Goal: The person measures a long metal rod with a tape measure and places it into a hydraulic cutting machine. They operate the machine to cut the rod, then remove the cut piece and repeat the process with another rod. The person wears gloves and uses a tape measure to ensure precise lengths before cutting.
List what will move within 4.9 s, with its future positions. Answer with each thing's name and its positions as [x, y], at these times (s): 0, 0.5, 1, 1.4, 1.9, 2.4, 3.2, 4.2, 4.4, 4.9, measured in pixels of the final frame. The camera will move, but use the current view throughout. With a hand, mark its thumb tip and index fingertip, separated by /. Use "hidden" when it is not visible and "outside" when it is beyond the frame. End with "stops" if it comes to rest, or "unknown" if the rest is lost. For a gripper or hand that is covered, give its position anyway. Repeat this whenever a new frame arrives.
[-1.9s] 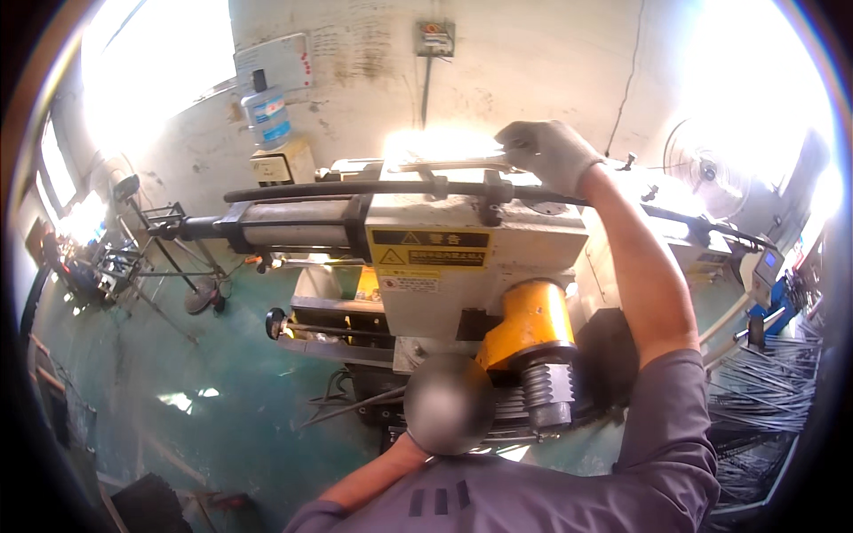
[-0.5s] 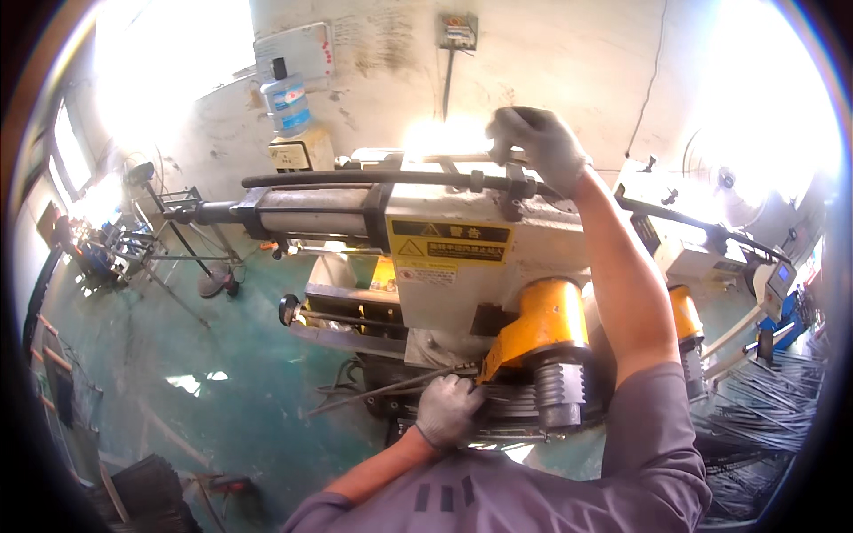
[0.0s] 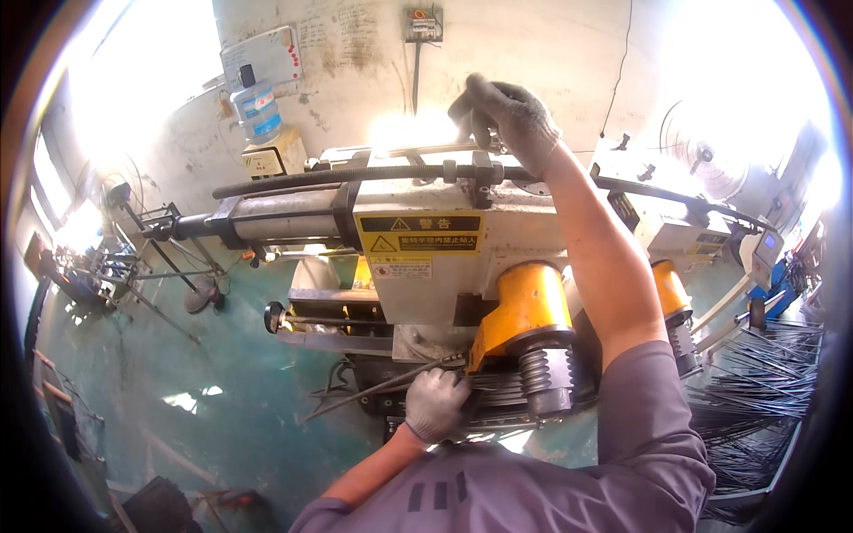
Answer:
adjustable wrench: [429, 148] [429, 148] [429, 148] [429, 148] [418, 148] [470, 84] [444, 151] [526, 143] [515, 148] [509, 160]
large dark hex nut: [496, 173] [496, 173] [478, 175] [478, 175] [488, 175] [488, 175] [483, 175] [486, 172] [485, 172] [486, 179]
right hand: [446, 120]/[442, 125] [445, 129]/[452, 135] [455, 165]/[455, 154] [467, 173]/[461, 163] [460, 144]/[453, 149] [483, 2]/[479, 11] [481, 53]/[494, 79] [640, 81]/[628, 123] [603, 73]/[600, 121] [541, 54]/[536, 81]

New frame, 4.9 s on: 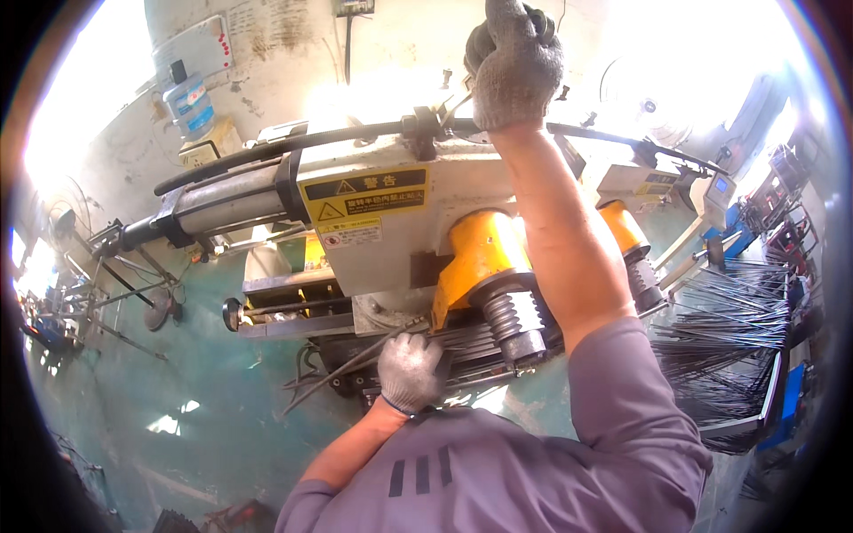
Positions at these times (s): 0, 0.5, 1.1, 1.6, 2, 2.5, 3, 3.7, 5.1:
adjustable wrench: [467, 93] [470, 37] [427, 90] [404, 30] [295, 123] hidden hidden hidden hidden
tape measure: hidden hidden hidden hidden hidden hidden [528, 396] [590, 354] [546, 339]
left hand: [447, 355]/[439, 352] [445, 353]/[439, 349] [450, 358]/[444, 347] [446, 362]/[442, 349] [443, 353]/[438, 346] [430, 363]/[424, 346] [516, 404]/[520, 397] [473, 404]/[470, 401] [461, 369]/[443, 367]
right hand: [492, 2]/[488, 27] outside outside/[438, 15] outside [317, 132]/[335, 115] [428, 381]/[434, 364] [529, 415]/[526, 398] [652, 316]/[649, 304] [649, 300]/[649, 295]

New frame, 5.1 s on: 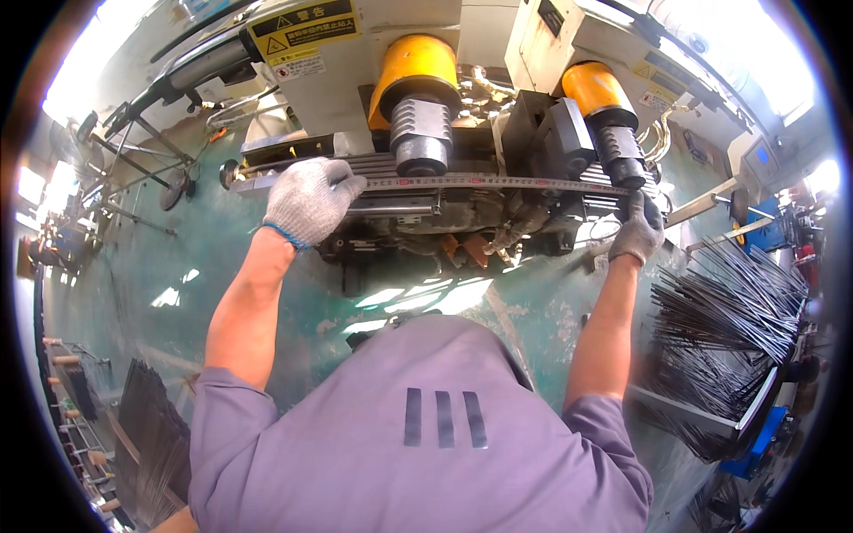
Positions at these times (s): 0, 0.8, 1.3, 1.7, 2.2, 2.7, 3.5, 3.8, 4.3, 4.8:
tape measure: [480, 183] [494, 175] [511, 181] [489, 179] [493, 180] [496, 260] [543, 268] [633, 241] hidden hidden
left hand: [360, 184]/[347, 183] [334, 179]/[325, 180] [361, 173]/[351, 174] [369, 180]/[354, 182] [369, 179]/[355, 175] [401, 258]/[390, 258] [561, 275]/[551, 267] [640, 248]/[639, 238] [642, 193]/[641, 187] [634, 180]/[634, 173]
right hand: [636, 192]/[637, 189] [615, 181]/[614, 180] [625, 189]/[625, 187] [632, 190]/[634, 187] [634, 189]/[635, 186] [592, 253]/[591, 251] [565, 307]/[564, 301] [604, 312]/[601, 308] [652, 263]/[651, 262] [709, 197]/[709, 194]

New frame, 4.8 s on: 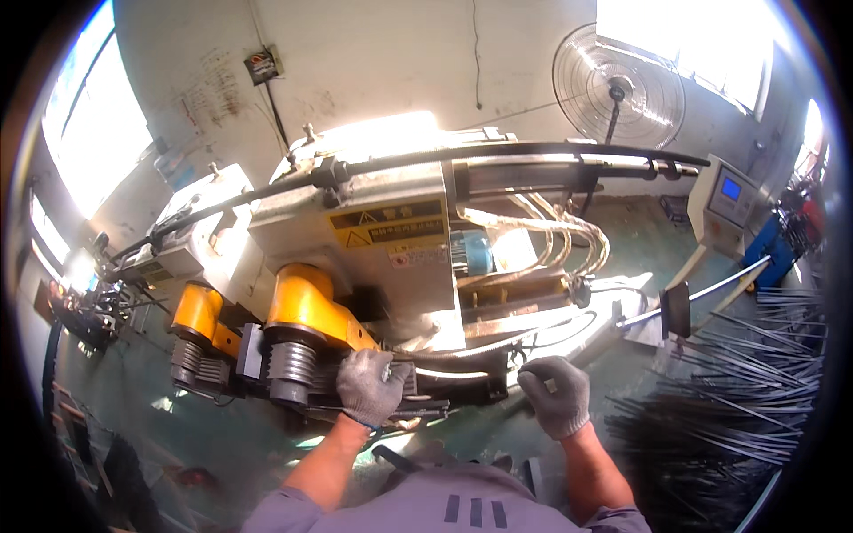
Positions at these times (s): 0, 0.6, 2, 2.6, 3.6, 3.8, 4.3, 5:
tape measure: hidden hidden [411, 363] [375, 377] [468, 427] [498, 426] [462, 406] [434, 389]
metal hex key: hidden hidden [683, 266] [634, 314] [609, 383] hidden hidden hidden
left hand: [402, 370]/[391, 364] [393, 362]/[387, 362] [447, 359]/[440, 349] [387, 382]/[372, 356] [381, 453]/[377, 449] [360, 445]/[355, 445] [318, 415]/[312, 411] [311, 398]/[297, 399]
right hand: [520, 373]/[526, 366] [387, 153]/[392, 152] [683, 264]/[679, 267] [629, 321]/[629, 304] [594, 359]/[593, 369] [619, 373]/[616, 384] [596, 358]/[604, 365] [620, 330]/[617, 340]

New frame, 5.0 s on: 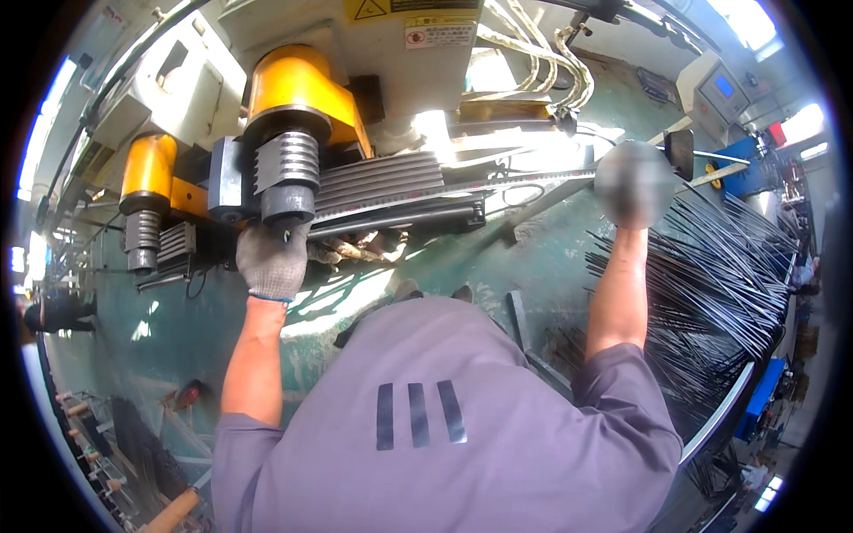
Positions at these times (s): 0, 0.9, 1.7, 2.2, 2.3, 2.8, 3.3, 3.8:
left hand: [304, 222]/[287, 228] [305, 221]/[292, 222] [275, 234]/[271, 240] [281, 234]/[276, 239] [282, 234]/[277, 237] [282, 234]/[275, 236] [281, 234]/[276, 237] [278, 231]/[276, 230]

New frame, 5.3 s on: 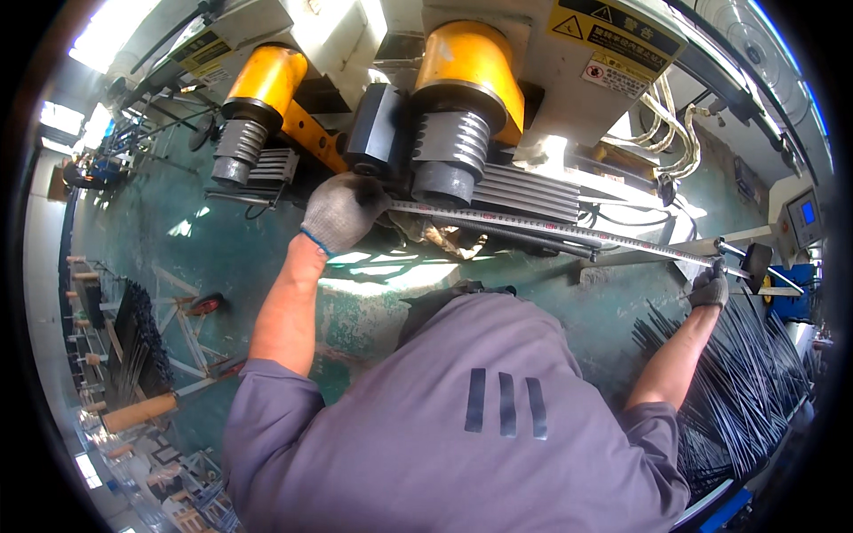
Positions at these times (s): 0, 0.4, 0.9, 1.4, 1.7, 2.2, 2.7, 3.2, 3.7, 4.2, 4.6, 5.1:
tape measure: [546, 227] [546, 224] [545, 224] [555, 237] [573, 253] [517, 219] [512, 182] [585, 199] stops
metal hex key: [713, 270] [714, 270] [714, 271] [715, 282] [636, 302] [594, 281] [670, 325] [765, 279] [737, 237] [728, 242] stops
left hand: [378, 203]/[375, 201] [378, 203]/[376, 200] [377, 204]/[375, 201] [391, 208]/[383, 207] [475, 247]/[467, 238] [535, 209]/[524, 205] [516, 177]/[510, 161] [689, 233]/[681, 217] [751, 279]/[737, 249] [758, 280]/[740, 254] [745, 275]/[741, 249] [745, 275]/[747, 253]
right hand: [722, 257]/[715, 266] [723, 257]/[714, 267] [724, 256]/[715, 270] [727, 266]/[717, 273] [675, 270]/[661, 270] [587, 284]/[587, 281] [674, 321]/[666, 321] [767, 275]/[764, 272] [740, 240]/[737, 238] [732, 242]/[727, 243] [730, 244]/[726, 244] [729, 254]/[728, 250]

